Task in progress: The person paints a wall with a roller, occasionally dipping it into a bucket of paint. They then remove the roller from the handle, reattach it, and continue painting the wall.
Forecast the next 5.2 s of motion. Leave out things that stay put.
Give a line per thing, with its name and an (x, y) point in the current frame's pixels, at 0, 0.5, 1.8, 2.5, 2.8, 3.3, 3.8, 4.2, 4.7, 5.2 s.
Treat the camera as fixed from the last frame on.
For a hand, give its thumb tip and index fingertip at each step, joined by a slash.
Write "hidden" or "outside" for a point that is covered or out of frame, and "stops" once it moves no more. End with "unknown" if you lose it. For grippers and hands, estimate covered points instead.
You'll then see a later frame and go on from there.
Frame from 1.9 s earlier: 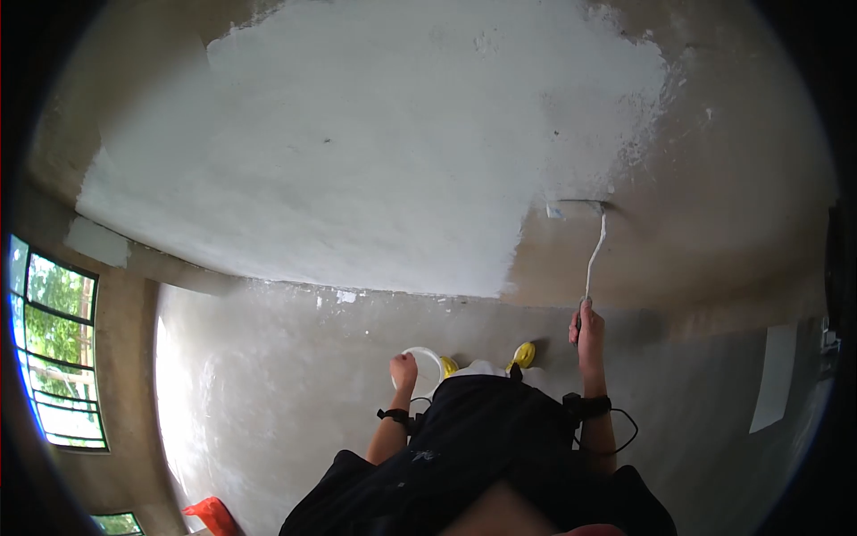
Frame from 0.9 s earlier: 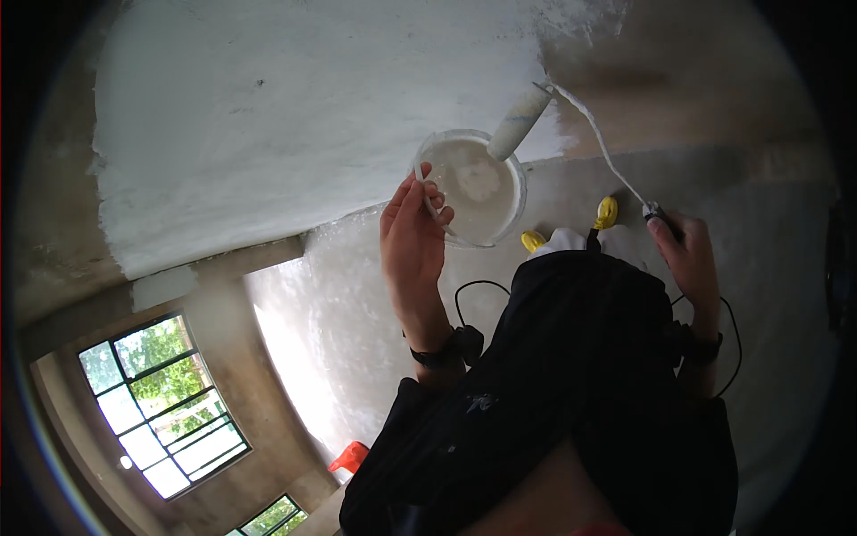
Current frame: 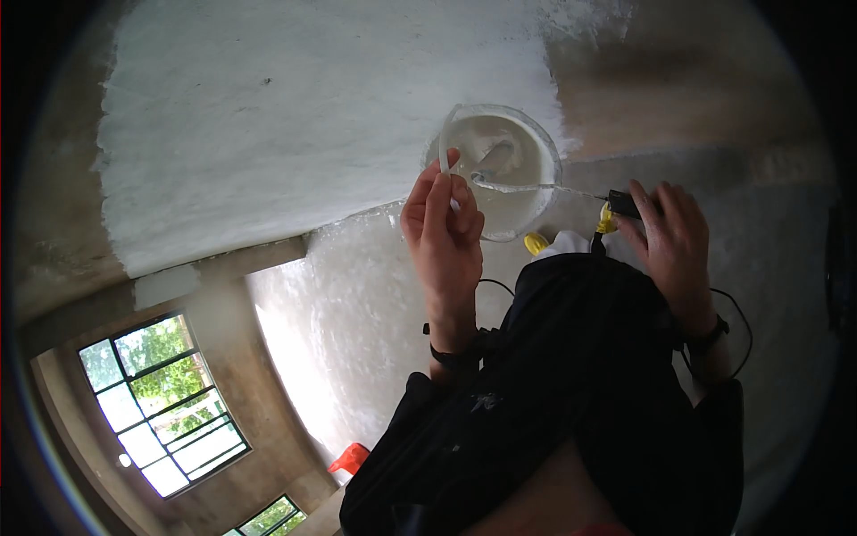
paint roller with black handle: (529, 188) (538, 192) (540, 190) (532, 208) (532, 201) (541, 171) (542, 214) (535, 218) (543, 184) (558, 188)
white plastic paint bucket: (493, 172) (510, 185) (520, 186) (491, 182) (498, 175) (517, 166) (511, 183) (495, 192) (505, 176) (517, 178)
left hand: (441, 178)/(453, 152) (470, 182)/(482, 158) (481, 175)/(489, 151) (460, 184)/(462, 158) (463, 179)/(466, 154) (473, 176)/(477, 154) (466, 176)/(476, 156) (445, 186)/(457, 166) (438, 189)/(447, 167) (492, 192)/(492, 175)
right hand: (629, 220)/(639, 188) (624, 206)/(630, 179) (626, 207)/(638, 195) (633, 229)/(632, 201) (622, 234)/(636, 212) (619, 233)/(611, 194) (610, 260)/(607, 222) (609, 242)/(602, 215) (634, 253)/(626, 212) (645, 244)/(622, 201)

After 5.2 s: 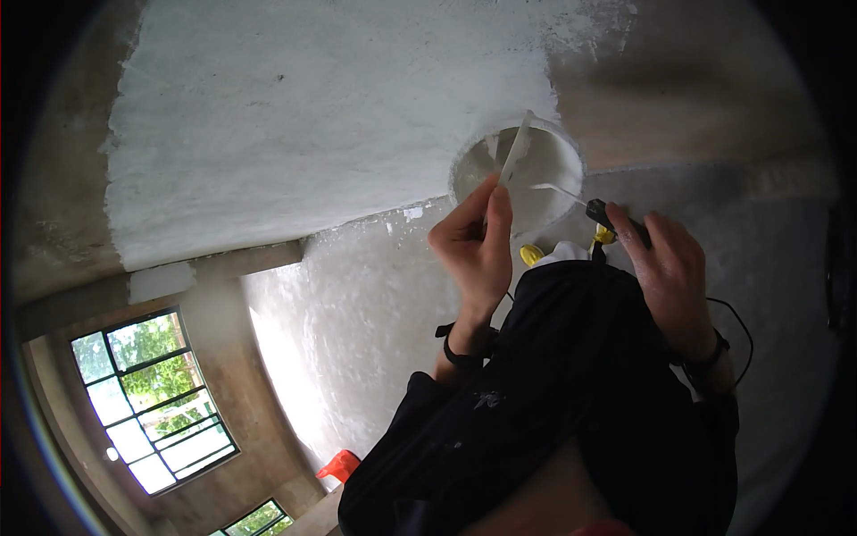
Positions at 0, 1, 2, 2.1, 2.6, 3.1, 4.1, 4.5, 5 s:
paint roller with black handle: (556, 189) (543, 189) (695, 85) (702, 81) (695, 98) (687, 75) outside (660, 100) (663, 97)
white plastic paint bucket: (517, 178) (484, 186) (473, 225) (469, 227) (479, 264) (490, 277) (492, 279) (488, 281) (482, 279)
left hand: (493, 190)/(493, 175) (438, 181)/(444, 170) (448, 210)/(448, 210) (449, 215)/(448, 215) (465, 253)/(465, 256) (469, 268)/(473, 272) (477, 271)/(481, 275) (473, 276)/(476, 279) (471, 272)/(475, 277)
right hand: (639, 244)/(617, 201) (656, 242)/(653, 214) (722, 205)/(691, 205) (725, 207)/(696, 206) (685, 190)/(678, 198) (670, 176)/(666, 181) (648, 120)/(646, 122) (656, 177)/(656, 180) (658, 175)/(654, 187)

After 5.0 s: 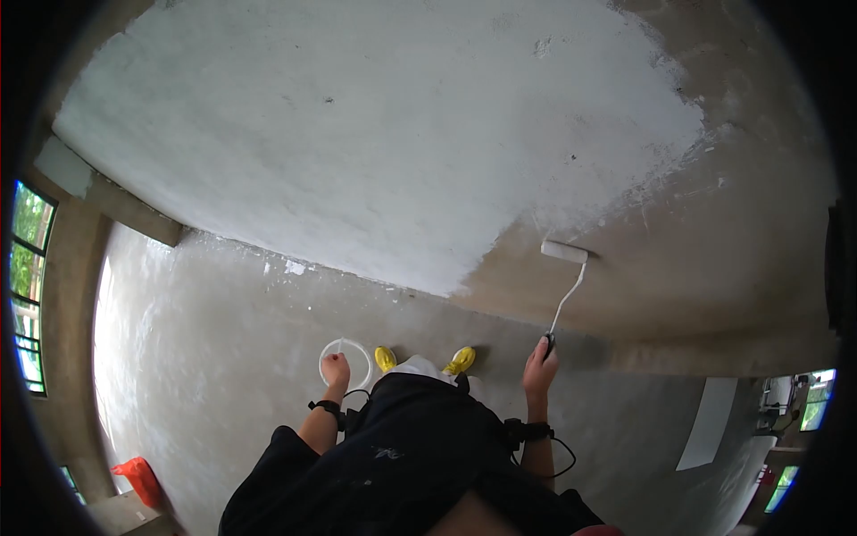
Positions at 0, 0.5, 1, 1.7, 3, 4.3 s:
paint roller with black handle: (577, 284) (633, 238) (601, 278) (601, 299) (645, 263) (620, 250)
right hand: (544, 339)/(536, 346) (573, 284)/(574, 293) (560, 307)/(560, 317) (563, 323)/(565, 333) (581, 323)/(571, 334) (571, 306)/(557, 322)

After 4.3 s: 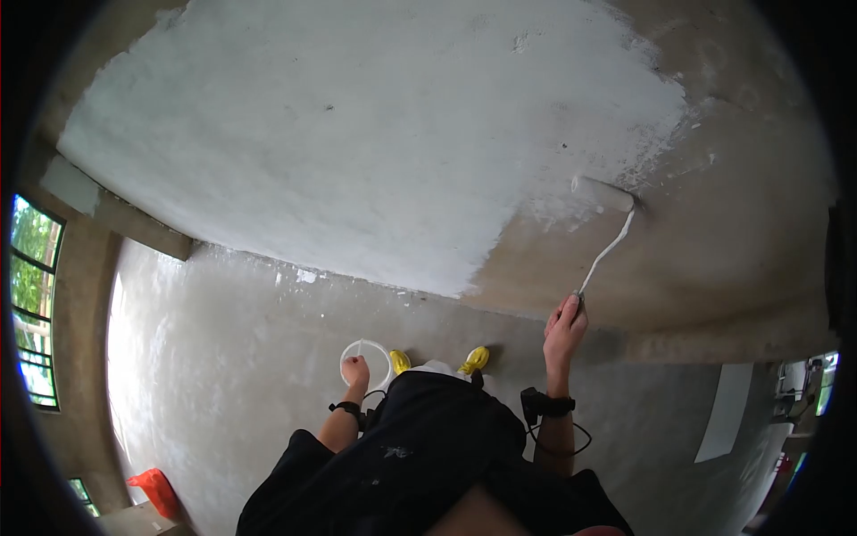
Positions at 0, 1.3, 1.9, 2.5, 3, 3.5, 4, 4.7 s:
paint roller with black handle: (620, 236) (596, 244) (607, 244) (606, 252) (608, 254) (617, 245) (617, 249) (626, 231)
right hand: (575, 295)/(563, 312) (553, 298)/(531, 314) (545, 290)/(527, 305) (551, 295)/(539, 308) (558, 296)/(551, 306) (564, 295)/(557, 303) (571, 292)/(568, 298) (567, 279)/(556, 290)

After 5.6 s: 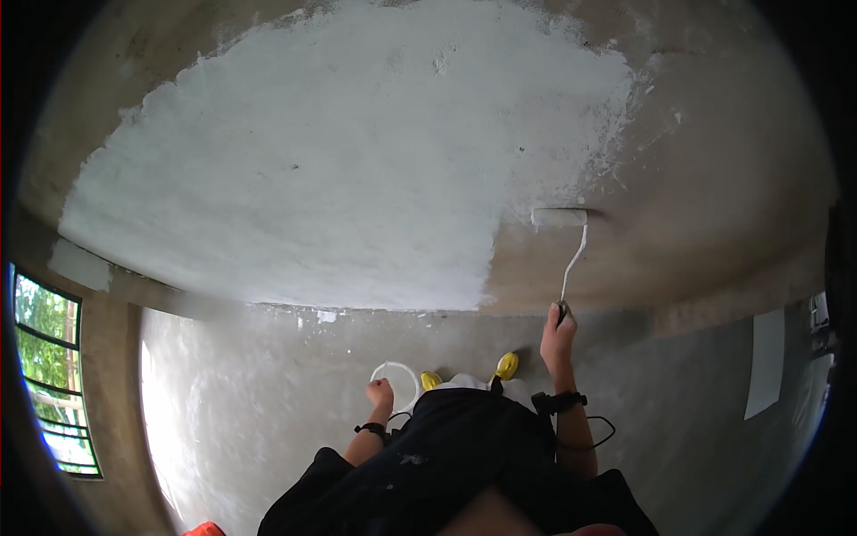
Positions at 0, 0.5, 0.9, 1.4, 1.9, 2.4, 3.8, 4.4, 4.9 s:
paint roller with black handle: (580, 249) (575, 236) (625, 224) (619, 233) (606, 220) (592, 213) (580, 196) (579, 206) (566, 251)
white plastic paint bucket: (396, 386) (392, 388) (393, 398) (396, 398) (392, 394) (392, 404) (394, 406) (401, 399) (395, 342)
left hand: (383, 379)/(384, 382) (383, 383)/(385, 386) (383, 387)/(385, 391) (383, 389)/(385, 392) (381, 386)/(383, 390) (380, 398)/(383, 401) (384, 399)/(387, 402) (390, 392)/(390, 394) (376, 334)/(389, 341)
right hand: (553, 305)/(550, 311) (541, 297)/(537, 308) (567, 303)/(563, 320) (576, 307)/(575, 316) (570, 288)/(562, 311) (548, 271)/(542, 292) (536, 257)/(529, 276) (546, 264)/(540, 285) (550, 315)/(550, 333)

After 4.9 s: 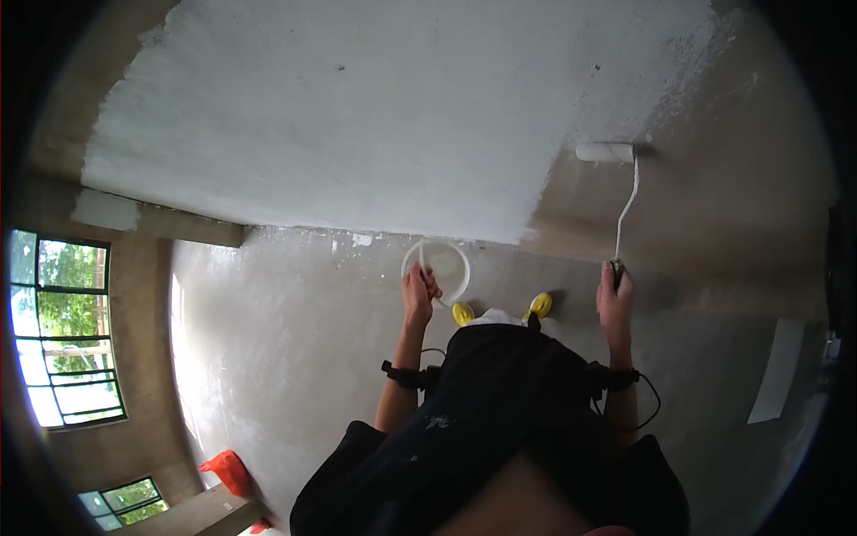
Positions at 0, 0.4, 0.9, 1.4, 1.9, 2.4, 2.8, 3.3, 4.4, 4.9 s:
paint roller with black handle: (632, 197) (543, 244) (566, 286) (581, 294) (570, 279) (571, 281) (555, 281) (539, 281) (541, 297) (531, 298)
white plastic paint bucket: (437, 272) (468, 246) (552, 293) (554, 312) (550, 268) (533, 265) (520, 283) (524, 279) (526, 288) (531, 294)
left hand: (417, 262)/(430, 270) (447, 231)/(459, 250) (537, 267)/(534, 294) (535, 287)/(539, 307) (517, 270)/(532, 287) (493, 252)/(510, 267) (508, 273)/(527, 290) (533, 292)/(543, 304) (546, 316)/(541, 284) (553, 318)/(540, 279)
right hand: (607, 264)/(604, 283) (583, 322)/(598, 317) (587, 324)/(594, 314) (585, 334)/(591, 327) (592, 340)/(597, 314) (580, 332)/(601, 309) (575, 318)/(591, 300) (559, 323)/(568, 298) (547, 316)/(550, 289) (534, 319)/(540, 289)

